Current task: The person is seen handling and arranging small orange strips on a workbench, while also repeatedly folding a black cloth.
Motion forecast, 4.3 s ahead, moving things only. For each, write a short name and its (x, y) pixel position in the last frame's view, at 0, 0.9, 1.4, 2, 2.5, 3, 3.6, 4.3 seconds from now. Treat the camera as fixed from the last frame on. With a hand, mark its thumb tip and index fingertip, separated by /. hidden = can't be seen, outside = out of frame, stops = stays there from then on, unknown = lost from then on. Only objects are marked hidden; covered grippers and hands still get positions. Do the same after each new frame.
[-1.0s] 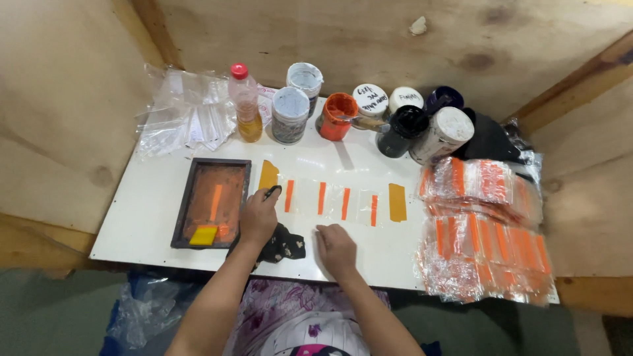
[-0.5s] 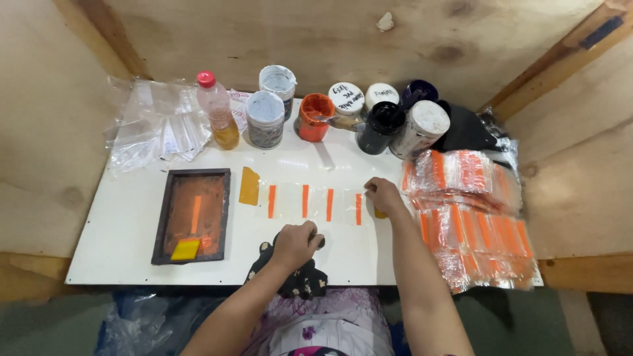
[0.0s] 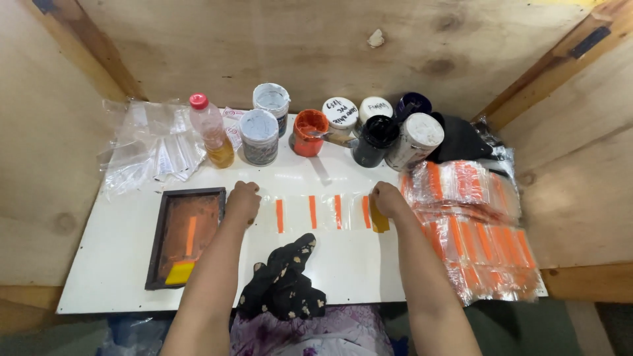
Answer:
clear plastic sheet with orange stripes: (318, 212) (356, 193) (482, 201) (482, 210) (470, 203) (500, 218) (485, 246) hidden
left hand: (254, 197)/(254, 190) (307, 194)/(306, 187) (433, 187)/(436, 185) (450, 206)/(452, 207) (450, 200)/(451, 201) (451, 222)/(453, 223) (435, 244)/(436, 246) (356, 254)/(355, 245)
right hand: (376, 195)/(374, 196) (427, 193)/(424, 188) (567, 215)/(567, 207) (513, 217)/(511, 217) (494, 192)/(502, 196) (557, 228)/(566, 233) (533, 261)/(540, 262) (477, 255)/(476, 254)

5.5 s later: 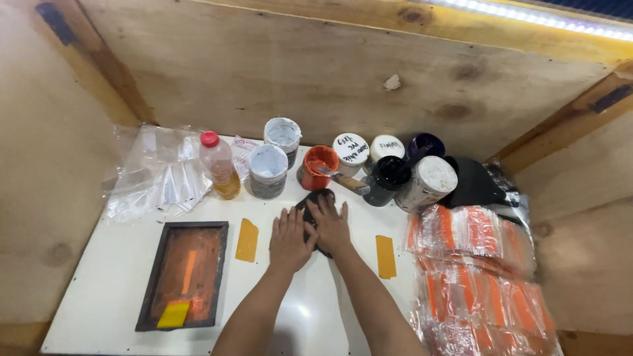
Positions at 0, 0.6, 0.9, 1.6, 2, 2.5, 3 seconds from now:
black patterned cloth: (315, 220) (374, 280) (313, 286) (236, 245) (299, 216) (365, 240) (374, 299)
left hand: (318, 234)/(300, 214) (368, 301)/(361, 264) (312, 315)/(296, 279) (251, 277)/(224, 259) (312, 248)/(285, 220) (369, 278)/(352, 234) (368, 349)/(363, 291)
right hand: (305, 224)/(308, 202) (357, 278)/(373, 258) (298, 293)/(310, 264) (233, 264)/(226, 237) (293, 226)/(291, 202) (355, 243)/(366, 222) (361, 300)/(380, 279)

